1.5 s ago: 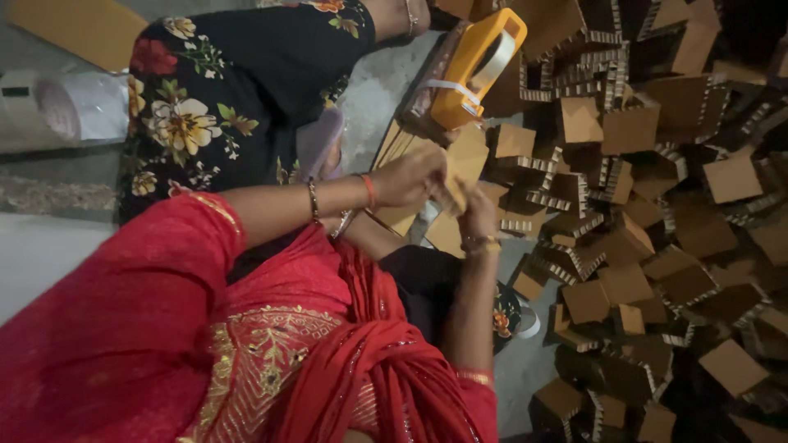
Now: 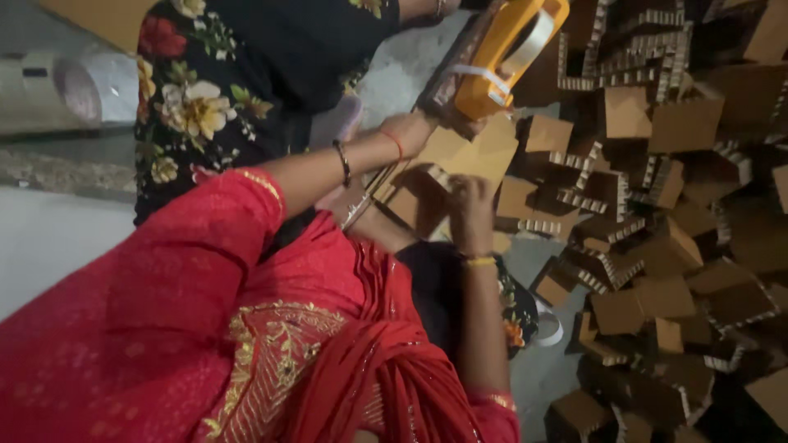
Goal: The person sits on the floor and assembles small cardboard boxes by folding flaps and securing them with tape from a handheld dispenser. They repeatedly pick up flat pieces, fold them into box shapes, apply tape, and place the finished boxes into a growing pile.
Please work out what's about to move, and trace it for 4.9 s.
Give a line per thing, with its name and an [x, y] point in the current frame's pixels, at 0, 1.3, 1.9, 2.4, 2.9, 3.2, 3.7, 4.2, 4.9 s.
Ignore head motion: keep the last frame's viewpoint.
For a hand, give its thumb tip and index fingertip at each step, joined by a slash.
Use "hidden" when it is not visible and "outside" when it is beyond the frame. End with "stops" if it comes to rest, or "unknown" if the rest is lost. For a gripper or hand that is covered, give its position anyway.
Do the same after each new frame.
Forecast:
folded honeycomb cardboard piece: [425, 197] [434, 172] [429, 169] [440, 167] [441, 162] [448, 150] [451, 153] [442, 159] [472, 132]
flat tan cardboard square: hidden [485, 142] [503, 172] hidden hidden hidden hidden hidden hidden
left hand: [424, 145]/[443, 114] [423, 155]/[441, 145] [421, 153]/[444, 142] [425, 152]/[448, 143] [433, 160]/[447, 144] [430, 139]/[455, 131] [434, 139]/[455, 133] [434, 136]/[453, 137] [396, 172]/[379, 145]
right hand: [466, 190]/[464, 174] [485, 161]/[500, 151] [502, 193]/[519, 177] [443, 182]/[471, 168] [456, 170]/[460, 155] [515, 79]/[508, 86] [449, 169]/[458, 177] [463, 130]/[462, 127] [474, 165]/[509, 148]

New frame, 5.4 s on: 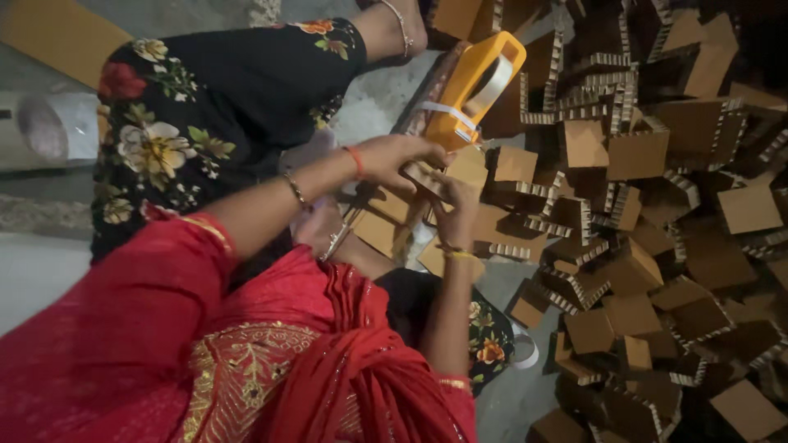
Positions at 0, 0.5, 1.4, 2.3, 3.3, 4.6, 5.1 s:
folded honeycomb cardboard piece: hidden hidden hidden hidden hidden [464, 5] outside
left hand: [408, 181]/[442, 154] [422, 161]/[434, 155] [422, 175]/[436, 170] [415, 177]/[422, 168] [421, 183]/[420, 165] [392, 227]/[376, 230] [396, 223]/[385, 229]
right hand: [434, 198]/[441, 176] [483, 123]/[475, 135] [450, 163]/[446, 163] [454, 173]/[457, 163] [442, 161]/[442, 162] [501, 52]/[525, 18] outside

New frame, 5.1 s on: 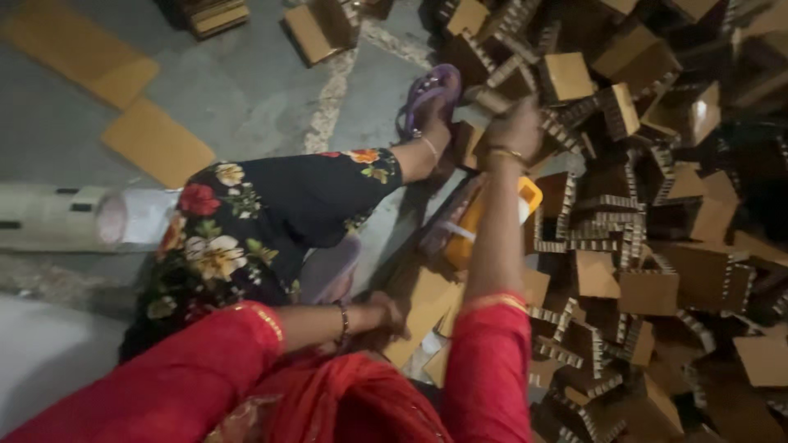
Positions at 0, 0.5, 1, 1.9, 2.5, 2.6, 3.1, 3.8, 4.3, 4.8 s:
folded honeycomb cardboard piece: [478, 143] [460, 333] [422, 339] [419, 335] [425, 332] [423, 334] [424, 339] [438, 326] [448, 316] [452, 308]
left hand: [407, 336]/[394, 341] [421, 301]/[412, 303] [447, 287]/[462, 285] [465, 273]/[473, 263] [448, 274]/[448, 273] [444, 272]/[444, 272] [450, 315]/[445, 304] [436, 304]/[451, 305] [437, 317]/[446, 305] [447, 293]/[461, 290]
right hand: [503, 118]/[515, 107] [473, 348]/[484, 338] [441, 331]/[448, 319] [448, 331]/[448, 316] [453, 329]/[460, 306] [454, 328]/[464, 304] [458, 326]/[473, 302] [479, 328]/[531, 321] [425, 324]/[453, 326] [514, 287]/[512, 290]

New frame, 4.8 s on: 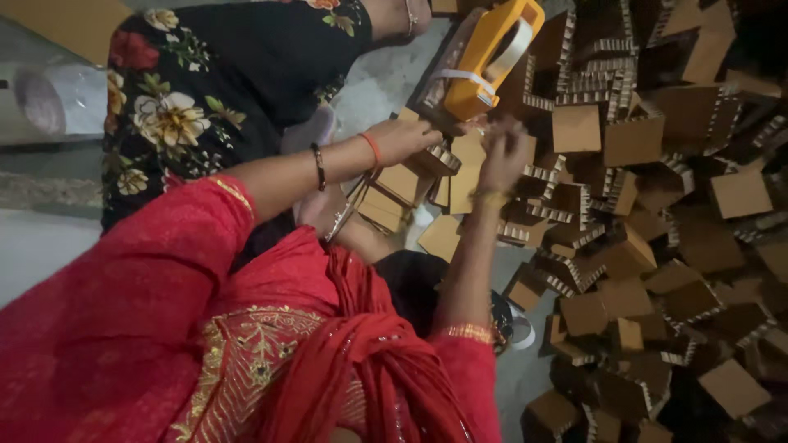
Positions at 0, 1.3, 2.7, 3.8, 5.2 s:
folded honeycomb cardboard piece: [428, 164] [422, 193] [427, 163] [434, 165] [437, 149]
left hand: [421, 148]/[436, 143] [422, 168]/[436, 166] [410, 146]/[428, 139] [424, 151]/[455, 137] [423, 136]/[436, 126]
right hand: [494, 133]/[491, 138] [454, 164]/[449, 161] [440, 163]/[437, 185] [433, 175]/[446, 155] [472, 110]/[463, 111]

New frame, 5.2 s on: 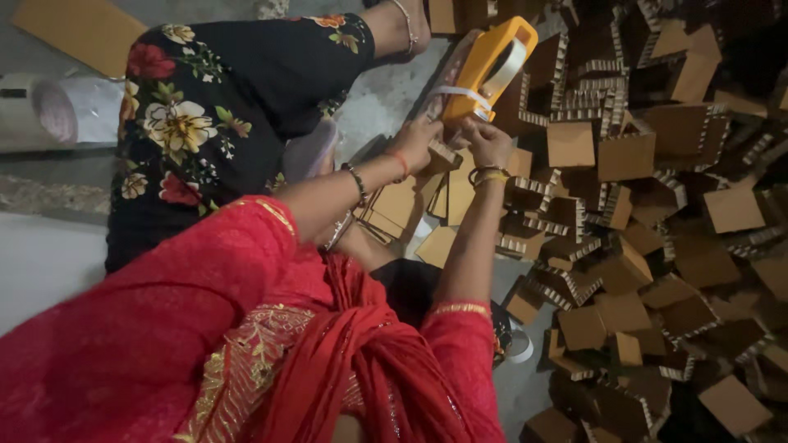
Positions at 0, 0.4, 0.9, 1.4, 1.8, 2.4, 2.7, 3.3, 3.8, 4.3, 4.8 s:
folded honeycomb cardboard piece: [437, 160] [438, 189] [696, 34] hidden hidden hidden hidden hidden hidden hidden hidden
folded honeycomb cardboard piece: hidden hidden hidden outside [582, 178] [487, 208] [414, 197] [547, 201] [433, 202] [395, 210] [411, 199]
left hand: [424, 147]/[436, 138] [423, 172]/[432, 163] [422, 207]/[433, 192] [414, 212]/[428, 194] [434, 190]/[438, 166] [463, 147]/[465, 140] [454, 121]/[456, 115] [392, 203]/[409, 205] [396, 170]/[389, 153] [393, 182]/[420, 162] [399, 190]/[420, 177]
right hand: [470, 123]/[462, 124] [469, 177]/[463, 170] [548, 165]/[549, 133] outside [591, 208]/[618, 207] [521, 215]/[526, 203] [449, 199]/[444, 186] [554, 233]/[580, 229] [469, 211]/[476, 193] [423, 205]/[422, 189] [457, 201]/[488, 184]

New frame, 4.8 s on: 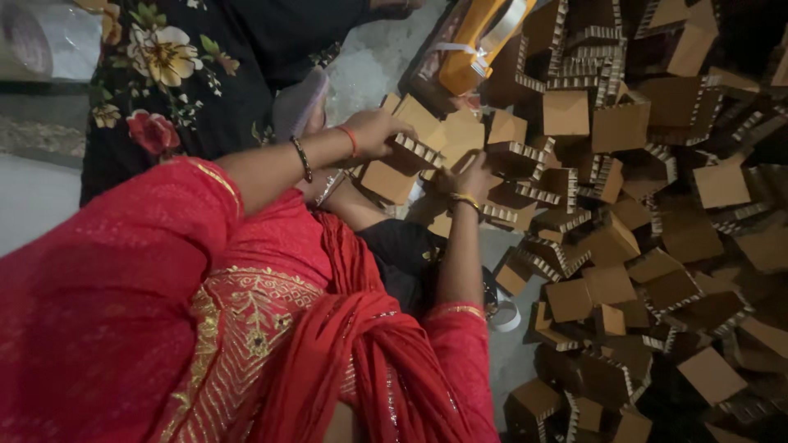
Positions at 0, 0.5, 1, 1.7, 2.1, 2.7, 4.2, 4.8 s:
folded honeycomb cardboard piece: [404, 162] [409, 155] [410, 153] [410, 151] [409, 152] [413, 155] [430, 117] [424, 127]
left hand: [391, 151]/[414, 138] [404, 148]/[417, 131] [398, 145]/[418, 129] [404, 144]/[420, 128] [398, 144]/[418, 129] [383, 145]/[410, 131] [403, 113]/[428, 98] [403, 121]/[430, 106]
right hand: [451, 168]/[484, 151] [461, 168]/[483, 161] [431, 170]/[466, 156] [440, 173]/[472, 167] [454, 176]/[498, 166] [401, 166]/[423, 151] [471, 118]/[459, 131] [460, 98]/[458, 90]

